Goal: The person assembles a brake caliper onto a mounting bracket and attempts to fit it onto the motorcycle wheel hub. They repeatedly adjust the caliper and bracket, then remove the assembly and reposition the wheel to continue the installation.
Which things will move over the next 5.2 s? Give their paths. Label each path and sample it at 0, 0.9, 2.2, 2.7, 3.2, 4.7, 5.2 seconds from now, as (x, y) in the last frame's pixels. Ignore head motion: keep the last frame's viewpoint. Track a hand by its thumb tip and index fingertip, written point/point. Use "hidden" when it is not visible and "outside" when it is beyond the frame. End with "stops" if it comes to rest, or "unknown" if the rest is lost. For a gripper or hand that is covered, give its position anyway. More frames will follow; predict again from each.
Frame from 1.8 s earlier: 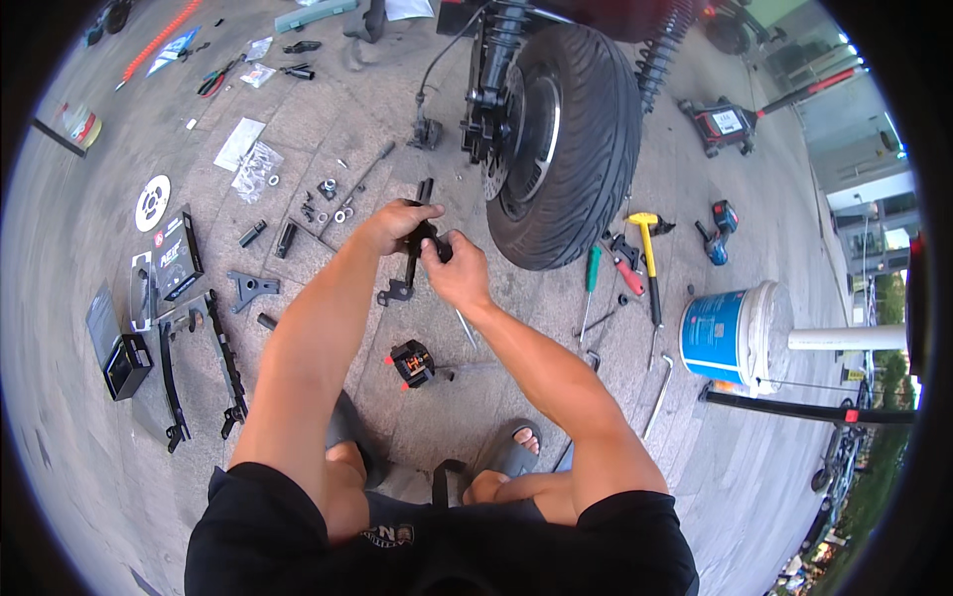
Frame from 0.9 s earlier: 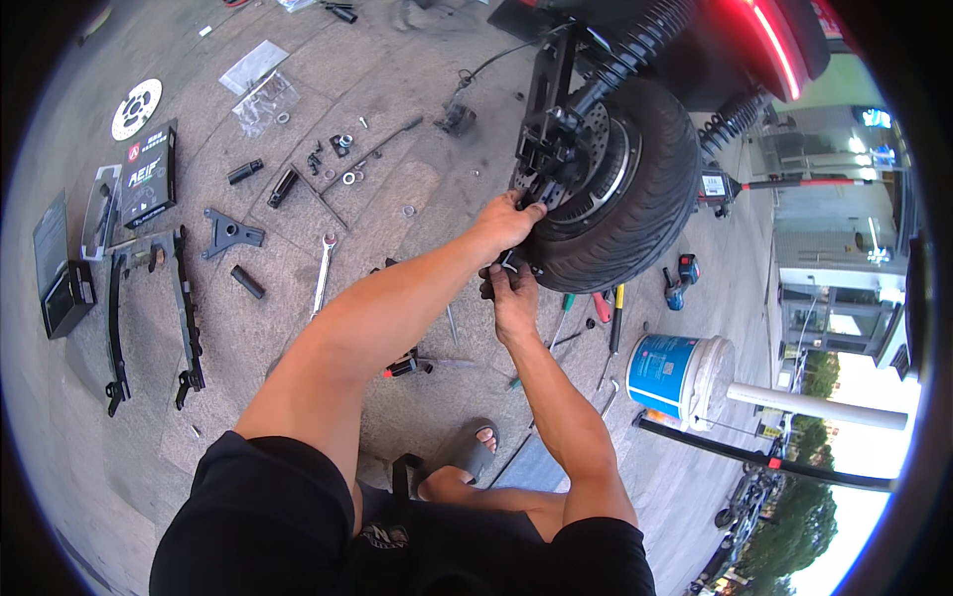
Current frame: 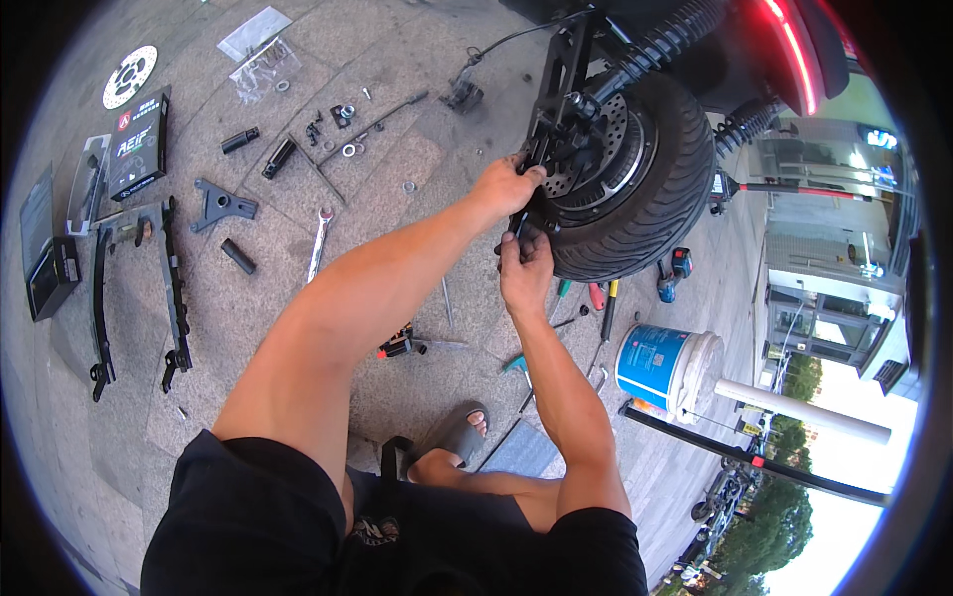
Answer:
black forked Y-shaped caliper bracket: (529, 206) (550, 188) (564, 200) (568, 201) (567, 202) (526, 184) (535, 187)
left hand: (542, 169)/(531, 162) (550, 150)/(540, 155) (546, 152)/(564, 189) (544, 148)/(556, 187) (544, 147)/(557, 185) (534, 126)/(548, 149) (538, 126)/(540, 157)
right hand: (505, 238)/(511, 233) (542, 203)/(545, 196) (554, 217)/(552, 228) (549, 218)/(543, 229) (547, 217)/(547, 223) (500, 382)/(507, 347) (511, 390)/(517, 354)

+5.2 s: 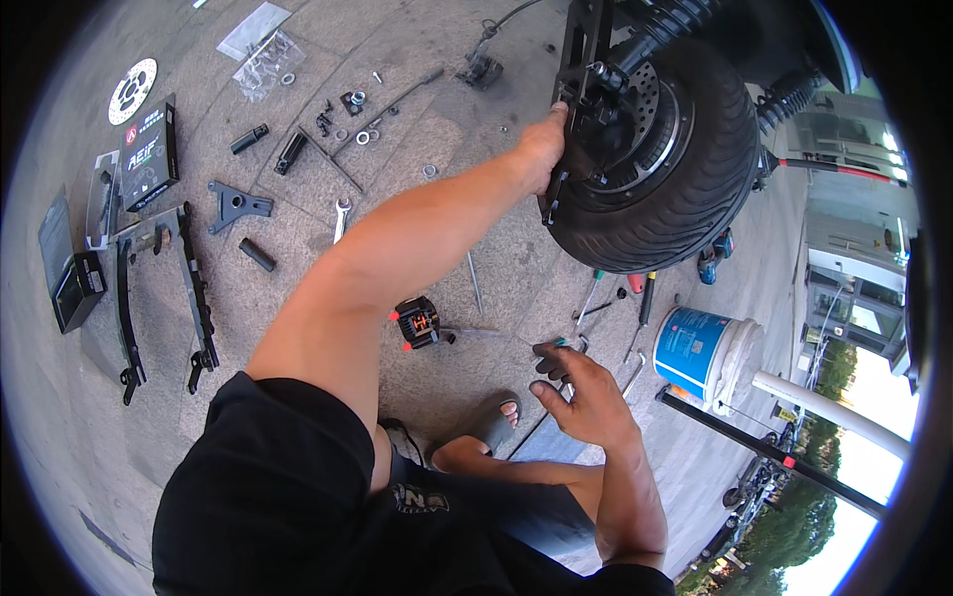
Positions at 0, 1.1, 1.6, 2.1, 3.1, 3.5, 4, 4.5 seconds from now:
black forked Y-shaped caliper bracket: (563, 167) (568, 169) (570, 170) (570, 169) (569, 172) (564, 164) (560, 160) (507, 139)
left hand: (562, 101)/(567, 134) (563, 105)/(572, 139) (563, 107)/(567, 141) (563, 107)/(567, 140) (557, 113)/(562, 136) (553, 102)/(555, 113) (567, 97)/(560, 107) (511, 110)/(494, 121)
right hand: (535, 391)/(543, 351) (534, 357)/(539, 320) (532, 354)/(538, 319) unknown

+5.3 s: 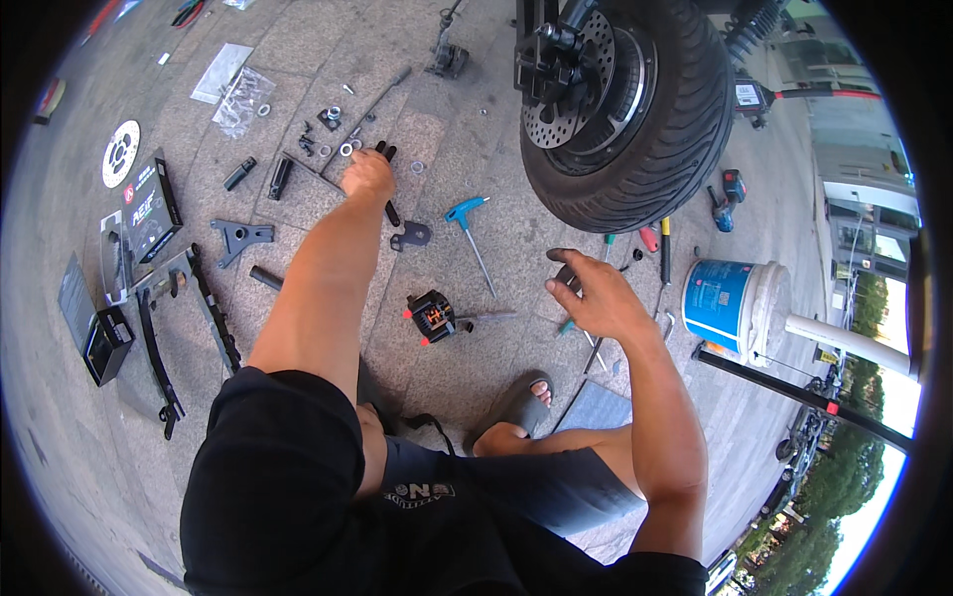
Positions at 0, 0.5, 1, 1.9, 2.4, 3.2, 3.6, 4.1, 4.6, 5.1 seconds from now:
blue-grey flat Y-shaped bracket: (238, 237) (238, 237) (238, 237) (238, 237) (245, 237) (463, 135) (533, 124) (536, 125) (517, 139) (529, 145)
left hand: (376, 166)/(367, 159) (372, 132)/(361, 136) (406, 88)/(398, 96) (269, 164)/(252, 161) (256, 244)/(238, 202) (481, 101)/(474, 107) (549, 93)/(539, 109) (556, 94)/(549, 108) (519, 115)/(522, 124) (530, 107)/(535, 118)
right hand: (553, 285)/(555, 254) (558, 293)/(560, 264) (529, 276)/(531, 241) (570, 303)/(566, 268) (572, 310)/(566, 270) (561, 305)/(562, 264) (561, 271)/(565, 240) (528, 157)/(529, 164) (538, 173)/(552, 180) (509, 144)/(536, 148)

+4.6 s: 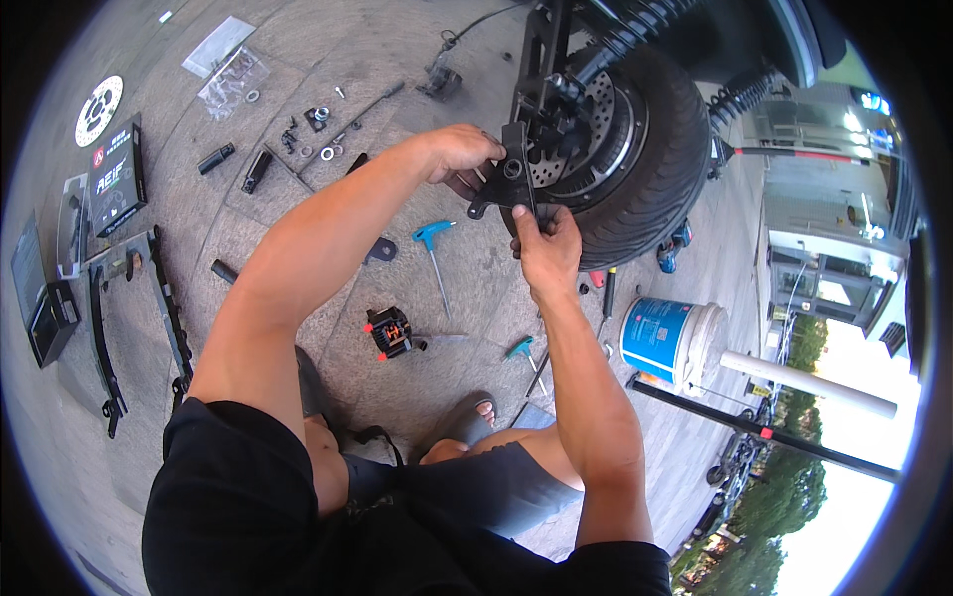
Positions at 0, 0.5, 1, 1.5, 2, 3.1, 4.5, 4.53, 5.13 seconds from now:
black forked Y-shaped caliper bracket: (357, 164) (357, 164) (357, 164) (357, 164) (357, 164) (357, 164) (349, 194) (350, 193) (394, 194)
blue-grey flat Y-shaped bracket: (509, 176) (540, 191) (548, 203) (538, 188) (519, 174) (364, 184) (255, 222) stops
black brake caliper with orange and red caps: (390, 332) (390, 332) (390, 332) (390, 332) (390, 332) (390, 332) (415, 317) (420, 314) (459, 295)
left hand: (509, 151)/(507, 159) (521, 146)/(521, 156) (524, 149)/(518, 156) (527, 143)/(518, 145) (535, 148)/(514, 126) (377, 162)/(352, 155) (355, 189)/(329, 164) (355, 190)/(329, 164) (409, 177)/(399, 166)
right hand: (517, 209)/(528, 216) (500, 179)/(521, 185) (501, 196)/(518, 195) (510, 188)/(520, 183) (515, 196)/(526, 190) (494, 289)/(500, 263) (411, 320)/(408, 303) (418, 319)/(410, 302) (443, 306)/(461, 270)

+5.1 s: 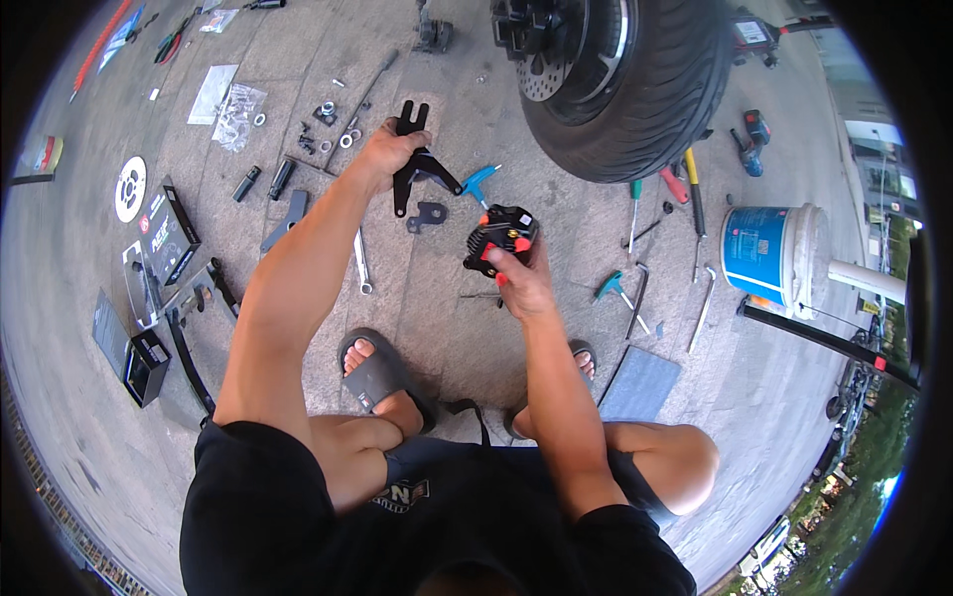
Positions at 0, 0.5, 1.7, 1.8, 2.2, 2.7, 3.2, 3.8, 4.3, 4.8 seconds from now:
black forked Y-shaped caliper bracket: (414, 156) (423, 114) (389, 158) (386, 154) (310, 133) (315, 134) (322, 142) (289, 149) (296, 152) (288, 155)
black brake caliper with orange and red caps: (502, 241) (499, 185) (485, 203) (487, 197) (510, 195) (513, 187) (510, 186) (525, 169) (517, 172) (507, 173)
left hand: (429, 135)/(420, 129) (472, 116)/(472, 107) (459, 176)/(452, 157) (456, 172)/(451, 152) (400, 135)/(409, 125) (410, 142)/(425, 126) (417, 147)/(425, 130) (405, 141)/(411, 125) (415, 140)/(421, 122) (413, 140)/(422, 117)
right hand: (491, 256)/(508, 214) (527, 204)/(506, 172) (517, 225)/(474, 178) (513, 220)/(490, 161) (532, 183)/(503, 172) (521, 184)/(508, 159) (516, 179)/(503, 155) (536, 163)/(517, 146) (524, 161)/(511, 144) (510, 166)/(498, 144)

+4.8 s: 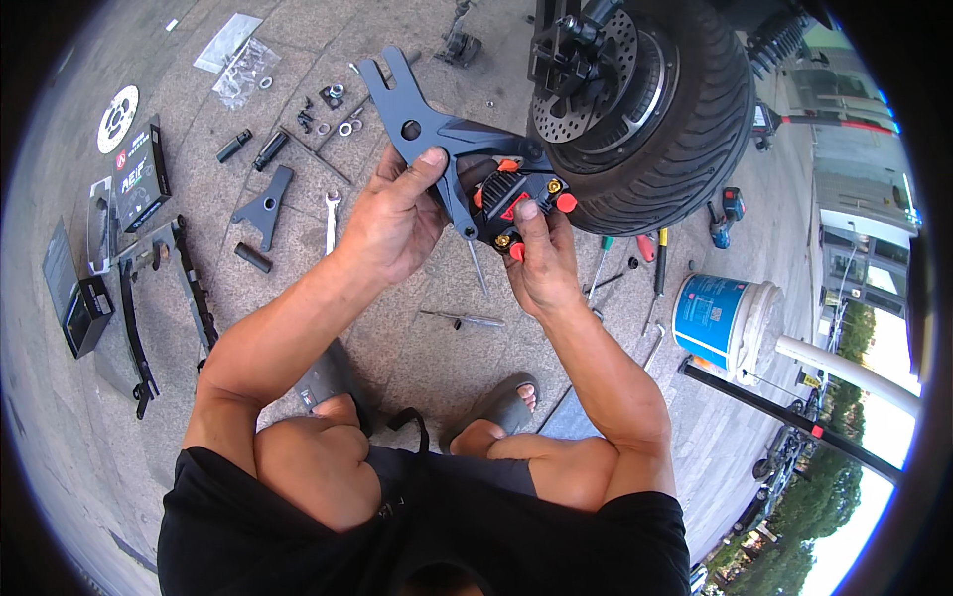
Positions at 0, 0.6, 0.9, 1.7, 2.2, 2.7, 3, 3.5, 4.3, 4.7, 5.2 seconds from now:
black forked Y-shaped caliper bracket: (423, 134) (407, 117) (428, 137) (433, 154) (404, 165) (391, 153) (405, 147) (416, 140) (404, 123) (396, 125) (408, 136)
black brake caliper with orange and red caps: (518, 206) (552, 215) (549, 218) (540, 217) (533, 229) (499, 244) (499, 243) (484, 236) (484, 250) (503, 246) (508, 260)
left hand: (436, 149)/(446, 128) (424, 136)/(448, 111) (443, 163)/(458, 130) (440, 157)/(486, 155) (342, 141)/(447, 169) (412, 144)/(455, 147) (434, 152)/(462, 134) (447, 186)/(469, 133) (431, 147)/(462, 115) (433, 152)/(454, 106) (442, 148)/(477, 129)
right hand: (521, 199)/(509, 174) (564, 245)/(538, 181) (565, 254)/(529, 183) (540, 232)/(537, 183) (476, 285)/(559, 176) (461, 270)/(543, 193) (465, 265)/(543, 195) (480, 258)/(513, 217) (488, 262)/(494, 244) (489, 258)/(517, 248) (490, 268)/(531, 274)

